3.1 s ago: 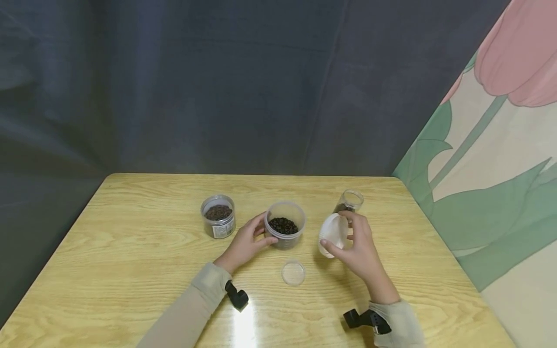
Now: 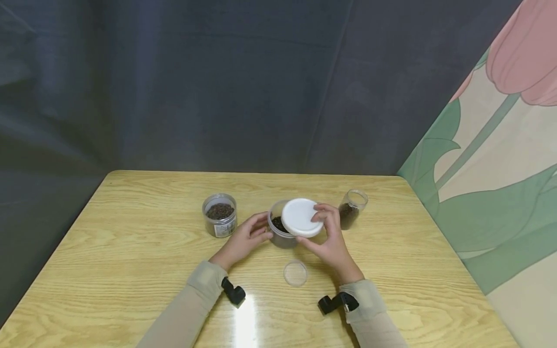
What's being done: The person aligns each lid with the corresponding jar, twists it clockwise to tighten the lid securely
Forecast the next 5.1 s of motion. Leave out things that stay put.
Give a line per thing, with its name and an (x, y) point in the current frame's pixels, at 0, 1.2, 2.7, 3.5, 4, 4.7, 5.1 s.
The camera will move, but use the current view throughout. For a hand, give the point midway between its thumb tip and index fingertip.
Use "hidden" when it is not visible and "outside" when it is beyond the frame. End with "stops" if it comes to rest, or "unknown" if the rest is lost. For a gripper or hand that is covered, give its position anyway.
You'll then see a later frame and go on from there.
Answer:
white round plastic lid: (302, 217) (289, 214) stops
right hand: (313, 231) (298, 228) (304, 217) stops

